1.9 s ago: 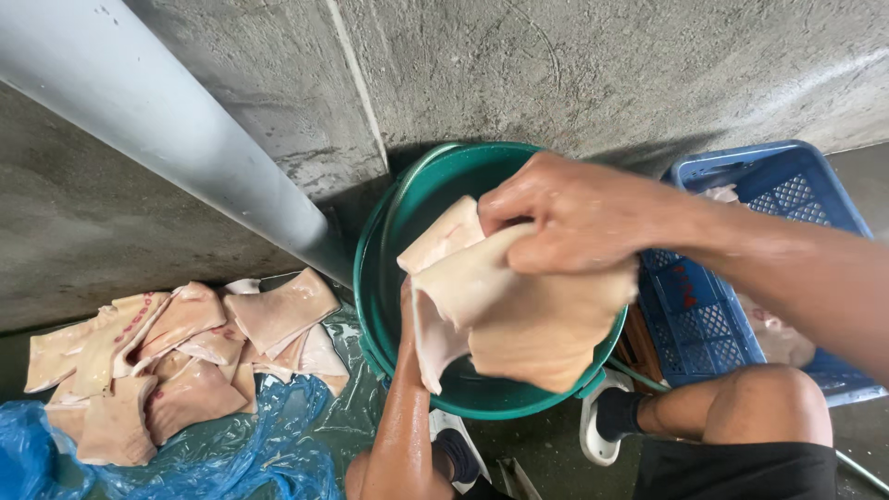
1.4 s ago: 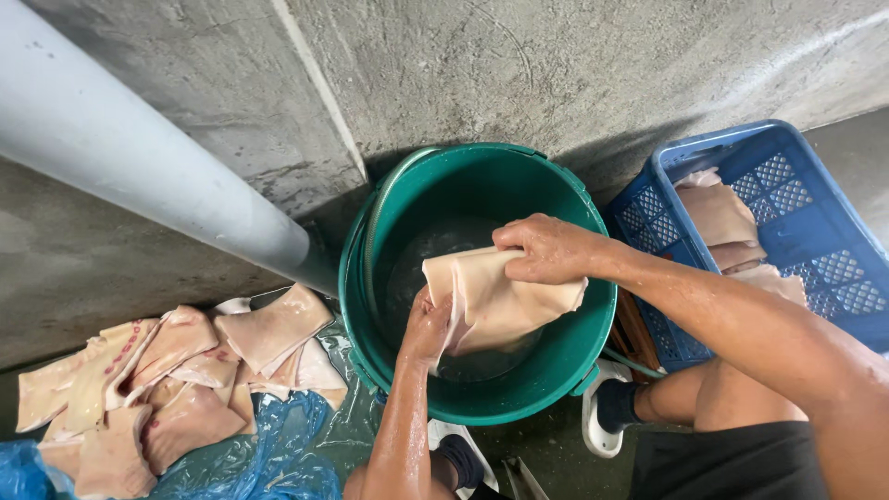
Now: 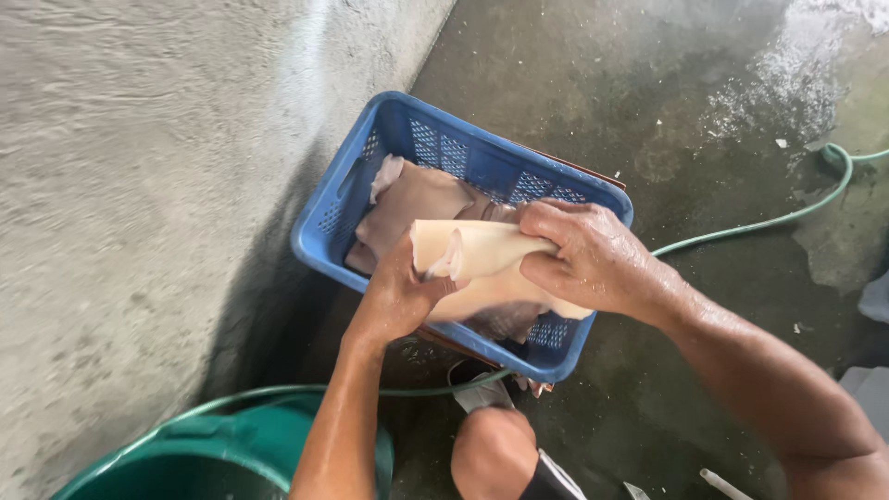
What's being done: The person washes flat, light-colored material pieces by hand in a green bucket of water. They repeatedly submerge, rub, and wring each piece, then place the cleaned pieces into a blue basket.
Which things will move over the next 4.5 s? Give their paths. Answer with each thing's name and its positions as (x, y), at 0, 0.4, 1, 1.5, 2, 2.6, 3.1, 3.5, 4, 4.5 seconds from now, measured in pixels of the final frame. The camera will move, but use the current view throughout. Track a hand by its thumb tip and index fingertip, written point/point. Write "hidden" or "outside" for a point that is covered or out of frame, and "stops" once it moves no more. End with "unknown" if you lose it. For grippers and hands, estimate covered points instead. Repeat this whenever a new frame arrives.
pale folded pork skin piece: (489, 264) (480, 237) (450, 232) (462, 227) stops
left hand: (464, 280)/(454, 232) (480, 245)/(444, 188) (473, 252)/(453, 204) (386, 303)/(352, 246) outside outside outside outside outside outside
right hand: (537, 262)/(532, 240) (492, 214)/(503, 179) (467, 241)/(485, 200) (391, 299)/(385, 217) outside outside/(244, 493) (316, 432)/(311, 384) (314, 423)/(318, 387) (297, 423)/(306, 401) outside

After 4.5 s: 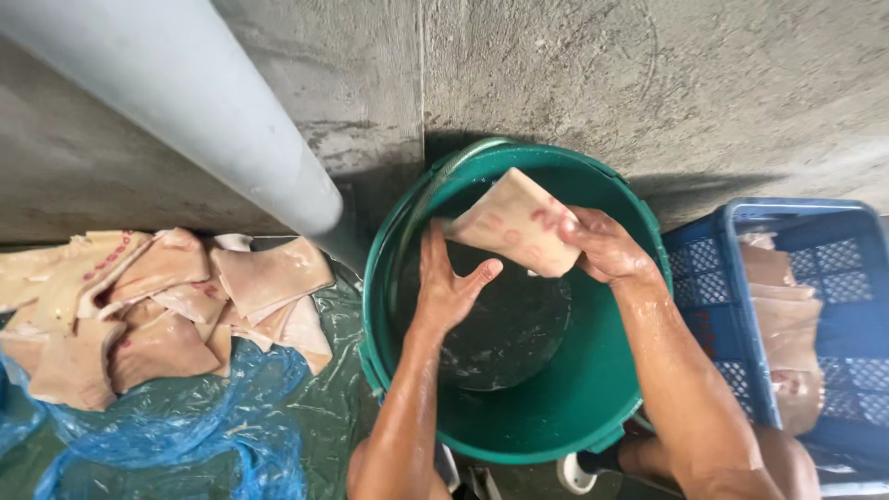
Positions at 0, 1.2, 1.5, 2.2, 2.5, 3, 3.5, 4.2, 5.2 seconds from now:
pork skin piece with red number stamp: (514, 225) (505, 315) (454, 300) (466, 303) (466, 297) (492, 303) (542, 281) (555, 322) (692, 345)
left hand: (501, 269)/(442, 221) (477, 331)/(459, 329) (463, 315)/(448, 316) (457, 306)/(448, 307) (454, 308)/(447, 309) (488, 320)/(465, 288) (518, 289)/(505, 254) (538, 346)/(525, 270) (574, 331)/(568, 308)
right hand: (569, 223)/(542, 220) (516, 294)/(531, 290) (432, 291)/(435, 283) (449, 288)/(450, 285) (474, 302)/(474, 294) (477, 265)/(472, 263) (554, 267)/(545, 245) (570, 322)/(573, 288) (767, 347)/(789, 320)

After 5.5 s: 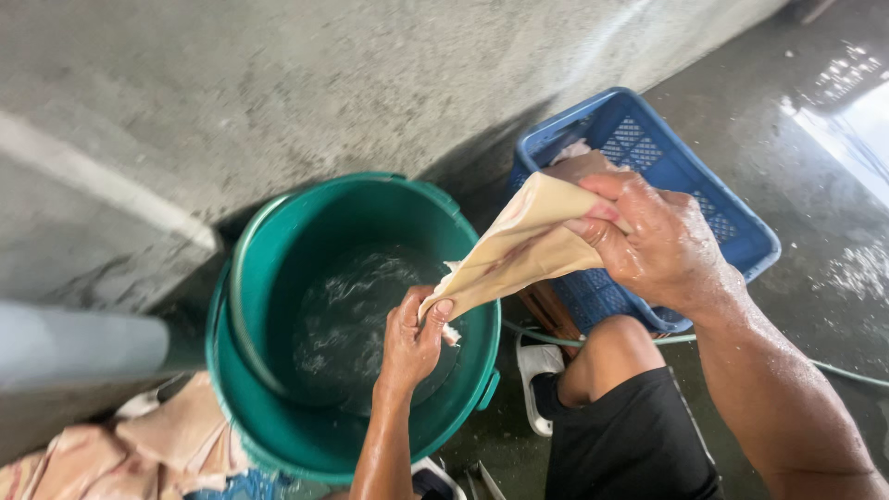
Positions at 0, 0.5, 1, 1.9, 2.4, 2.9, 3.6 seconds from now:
pork skin piece with red number stamp: (525, 243) (665, 120) (643, 141) (653, 90) stops
blue plastic basket: (646, 208) (646, 208) (646, 208) (624, 239) (610, 245) (588, 230) (607, 235)
left hand: (454, 304)/(448, 295) (572, 207)/(576, 195) (577, 193)/(561, 180) (553, 267)/(541, 279) (539, 284)/(528, 296) (527, 263)/(509, 269) (533, 243)/(521, 242)
right hand: (572, 222)/(589, 188) (708, 138)/(737, 112) (676, 142)/(691, 136) (682, 220)/(701, 217) (658, 215)/(677, 209) (655, 222)/(666, 222) (672, 230)/(680, 231)

